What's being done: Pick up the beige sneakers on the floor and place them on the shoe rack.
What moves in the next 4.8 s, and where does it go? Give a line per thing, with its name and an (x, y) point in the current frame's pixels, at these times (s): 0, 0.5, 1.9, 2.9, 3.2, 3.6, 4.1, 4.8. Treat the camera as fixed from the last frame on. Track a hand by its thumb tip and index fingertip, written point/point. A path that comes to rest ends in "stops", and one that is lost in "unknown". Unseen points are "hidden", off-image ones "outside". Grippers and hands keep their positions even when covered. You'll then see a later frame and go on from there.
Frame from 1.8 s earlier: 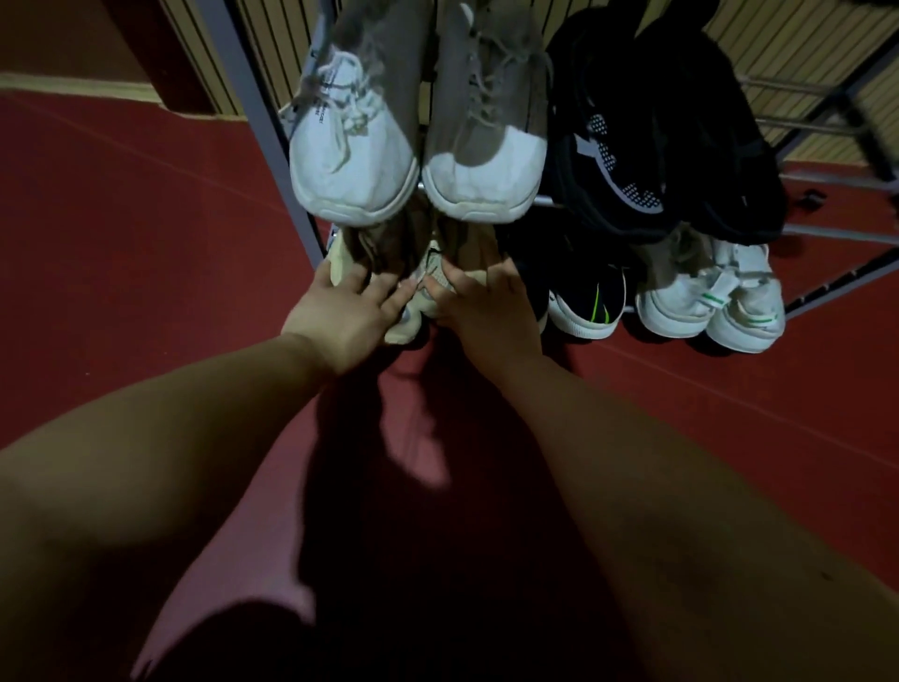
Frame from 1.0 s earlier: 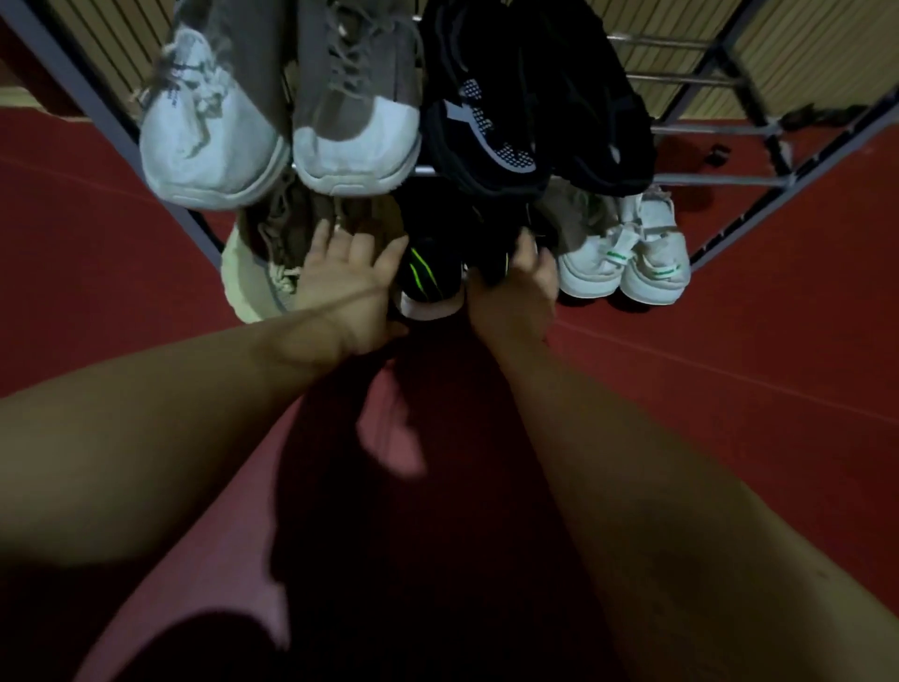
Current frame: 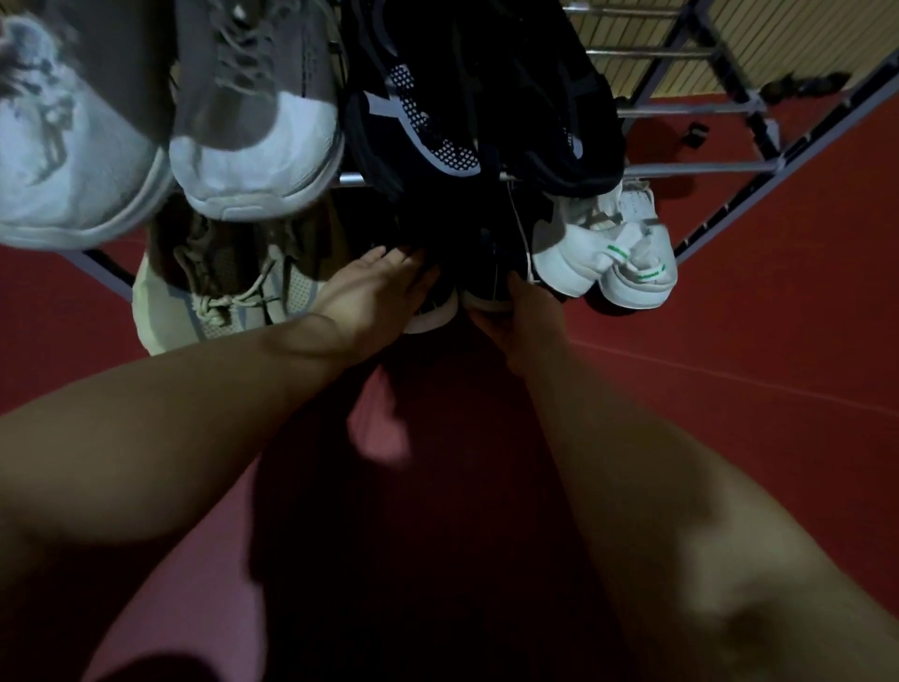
beige mesh sneaker: (194, 281) (194, 281) (202, 283) (136, 371) (196, 421) (389, 513) (393, 488) (373, 521)
beige mesh sneaker: (299, 267) (299, 267) (259, 275) (380, 312) (453, 324) (539, 433) (321, 352) (401, 551)
black sneaker with green stripes: (414, 267) (400, 263) (319, 272) stops
black sneaker with green stripes: (492, 253) (471, 253) (463, 257) stops
left hand: (412, 297)/(437, 252) (380, 291)/(415, 249) (173, 340)/(172, 315) outside outside/(3, 347) (298, 355)/(358, 302) (357, 330)/(381, 315) (364, 570)/(379, 367)
right hand: (502, 278)/(495, 280) (486, 266)/(471, 274) (302, 309)/(280, 313) (464, 320)/(450, 318) (579, 286)/(561, 282) (524, 222)/(507, 245) (454, 333)/(456, 261) (427, 541)/(427, 426)

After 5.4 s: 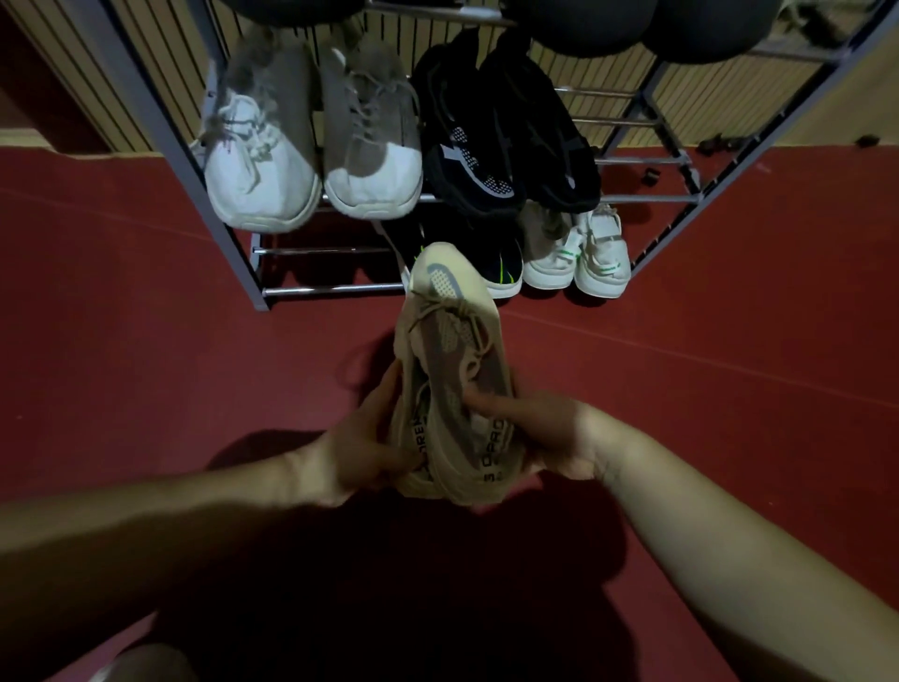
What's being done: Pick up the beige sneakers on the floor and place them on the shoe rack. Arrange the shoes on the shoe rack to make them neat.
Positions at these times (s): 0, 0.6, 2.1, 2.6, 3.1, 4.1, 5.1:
beige mesh sneaker: (414, 422) (316, 304) (298, 266) (287, 253) (284, 251) (288, 260) (288, 260)
beige mesh sneaker: (461, 373) (361, 284) (342, 249) (336, 253) (341, 258) (360, 232) (360, 232)
black sneaker with gray pattern: (542, 127) (542, 127) (542, 127) (542, 127) (542, 127) (548, 143) (694, 167)
left hand: (433, 465)/(413, 354) (336, 343)/(319, 277) (309, 301)/(284, 258) (308, 290)/(299, 259) (331, 309)/(307, 259) (499, 227)/(467, 101) (512, 209)/(482, 113)
right hand: (449, 404)/(448, 393) (383, 348)/(404, 298) (343, 304)/(364, 246) (359, 306)/(389, 255) (371, 316)/(384, 259) (570, 184)/(578, 214) (809, 194)/(782, 212)

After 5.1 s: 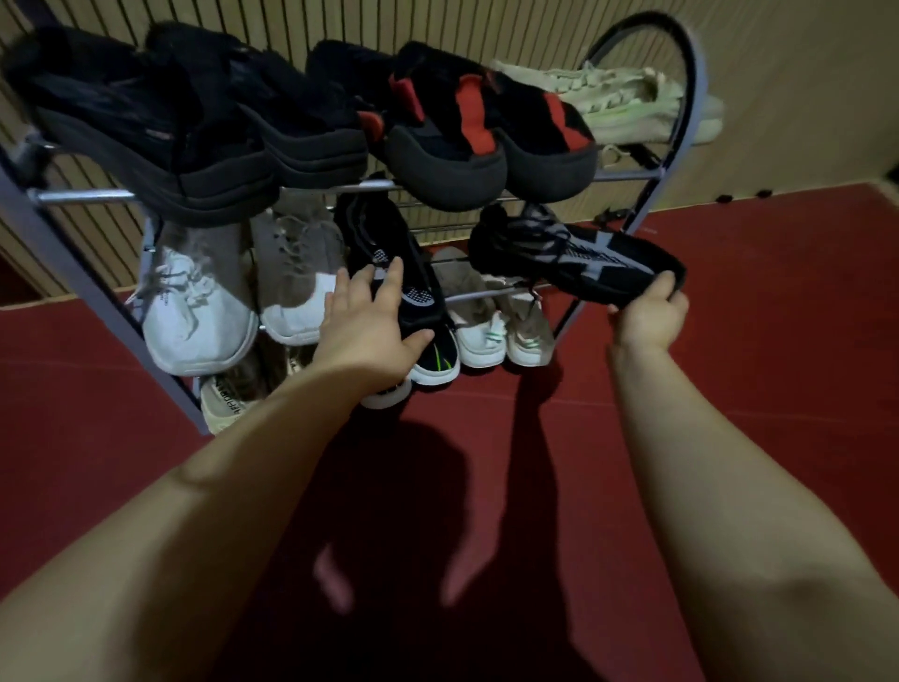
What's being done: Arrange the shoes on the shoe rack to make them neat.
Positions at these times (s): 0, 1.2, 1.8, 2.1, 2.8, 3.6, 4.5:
black sneaker with gray pattern: (579, 257) (410, 403) (313, 348) (335, 338) (384, 370) (379, 370) (405, 283)
black sneaker with gray pattern: (391, 253) (391, 253) (405, 260) (534, 283) (465, 342) (444, 333) (482, 287)
left hand: (430, 322)/(392, 248) (418, 445)/(419, 337) (331, 385)/(303, 281) (356, 382)/(323, 279) (413, 405)/(393, 306) (419, 413)/(374, 301) (438, 270)/(373, 229)
right hand: (664, 274)/(653, 286) (523, 313)/(480, 341) (413, 309)/(417, 306) (614, 291)/(591, 290) (512, 278)/(480, 283) (463, 419)/(490, 305) (496, 280)/(515, 269)

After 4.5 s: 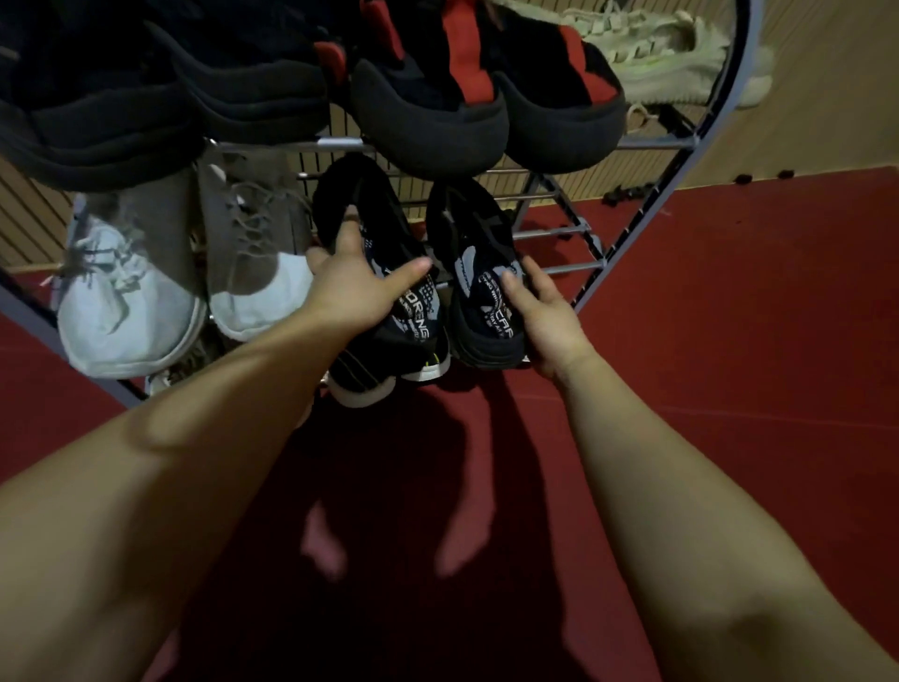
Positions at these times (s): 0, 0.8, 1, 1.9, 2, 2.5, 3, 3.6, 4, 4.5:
black sneaker with gray pattern: (386, 267) (405, 271) (410, 267) (481, 234) (484, 229) (476, 236) (446, 220) stops
black sneaker with gray pattern: (478, 274) (484, 260) (488, 259) (540, 233) (543, 231) (539, 230) (534, 224) stops
white lace-up sneaker: (257, 242) (257, 242) (257, 242) (257, 242) (257, 242) (257, 242) (257, 242) (316, 250) (436, 340) (386, 462)
left hand: (425, 254)/(349, 202) (392, 238)/(362, 220) (415, 239)/(378, 217) (501, 295)/(457, 190) (508, 294)/(440, 186) (496, 298)/(441, 196) (250, 382)/(195, 268) (239, 364)/(159, 245) (304, 385)/(273, 223) (346, 546)/(371, 343)
right hand: (494, 267)/(517, 253) (468, 314)/(526, 239) (466, 320)/(521, 248) (518, 269)/(572, 207) (524, 267)/(573, 202) (515, 281)/(557, 207) (300, 322)/(365, 286) (365, 296)/(427, 255) (587, 281)/(579, 237) (515, 281)/(502, 265)

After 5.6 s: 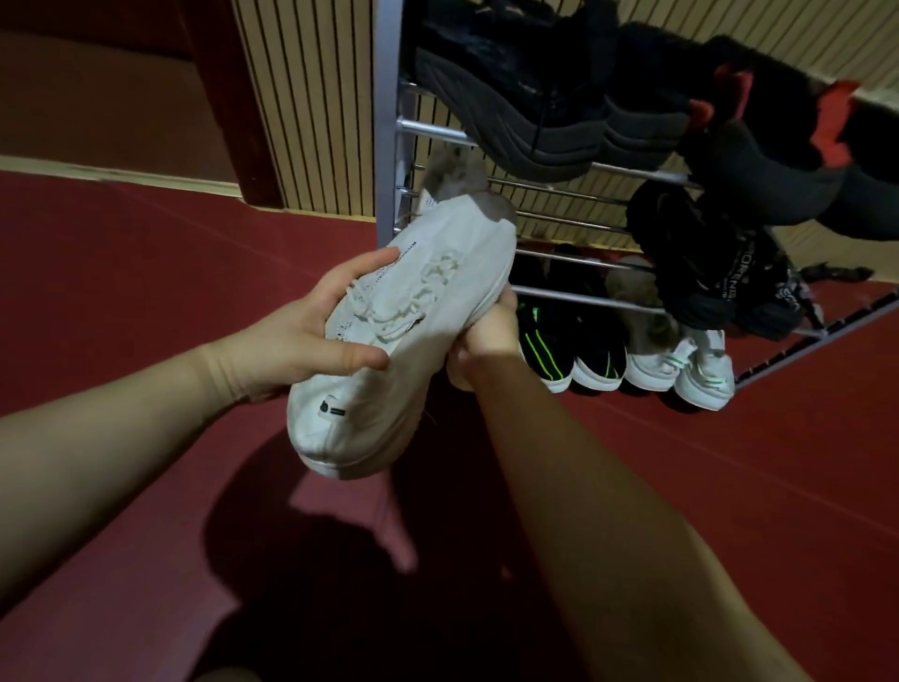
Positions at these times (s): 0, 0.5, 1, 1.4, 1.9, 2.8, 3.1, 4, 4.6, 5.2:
white lace-up sneaker: (403, 330) (477, 338) (485, 432) (497, 335) (496, 311) (510, 256) (511, 248) (526, 247) (515, 259) (515, 259)
white lace-up sneaker: (452, 176) (700, 312) (586, 355) (566, 333) (595, 305) (584, 265) (582, 252) (590, 254) (587, 287) (587, 287)
black and navy thick-soled shoe: (513, 84) (513, 84) (513, 84) (513, 84) (513, 84) (513, 84) (513, 84) (513, 84) (513, 84) (473, 76)
left hand: (387, 368)/(405, 254) (473, 356)/(485, 266) (536, 349)/(563, 311) (518, 348)/(510, 276) (510, 318)/(483, 246) (535, 342)/(513, 240) (534, 323)/(512, 198) (540, 319)/(502, 233) (594, 129)/(477, 14) (526, 93)/(452, 74)
right hand: (470, 278)/(458, 278) (860, 345)/(809, 336) (771, 268)/(690, 293) (590, 325)/(627, 317) (604, 342)/(630, 283) (558, 336)/(635, 251) (557, 319)/(644, 232) (568, 303)/(637, 219) (615, 103)/(674, 74) (538, 95)/(609, 93)

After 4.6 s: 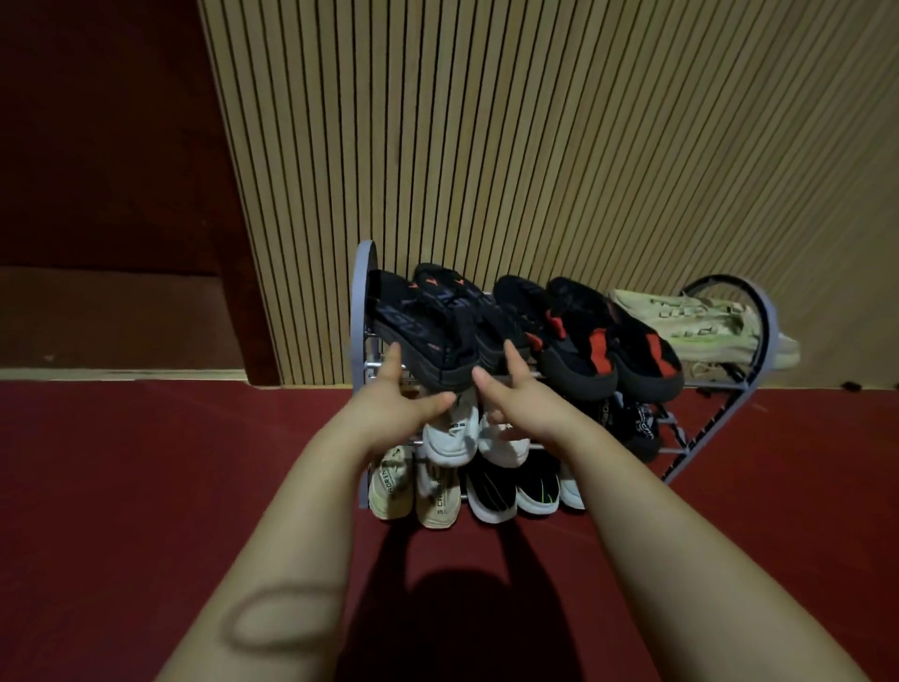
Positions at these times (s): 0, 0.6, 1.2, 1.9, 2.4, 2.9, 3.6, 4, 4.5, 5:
black and navy thick-soled shoe: (421, 328) (411, 332) (410, 330) (405, 327) (401, 326) (401, 325) (388, 319) stops
black shoe with red heel stripe: (558, 337) (558, 337) (558, 337) (558, 337) (558, 337) (558, 337) (558, 337) (558, 337) (539, 336) (510, 331)
black shoe with red heel stripe: (628, 340) (628, 340) (628, 340) (628, 340) (628, 340) (628, 340) (628, 340) (628, 340) (609, 338) (594, 328)
left hand: (452, 395)/(399, 335) (427, 365)/(392, 345) (409, 376)/(393, 342) (423, 376)/(352, 307) (414, 384)/(345, 307) (418, 384)/(345, 308) (456, 346)/(400, 266) (523, 365)/(509, 309) (608, 401)/(602, 317) (547, 392)/(544, 315)
right hand: (469, 369)/(507, 338) (439, 353)/(484, 336) (445, 388)/(450, 349) (477, 363)/(498, 293) (438, 378)/(460, 316) (446, 377)/(490, 306) (474, 363)/(515, 291) (600, 389)/(658, 307) (630, 401)/(659, 313) (589, 377)/(632, 309)

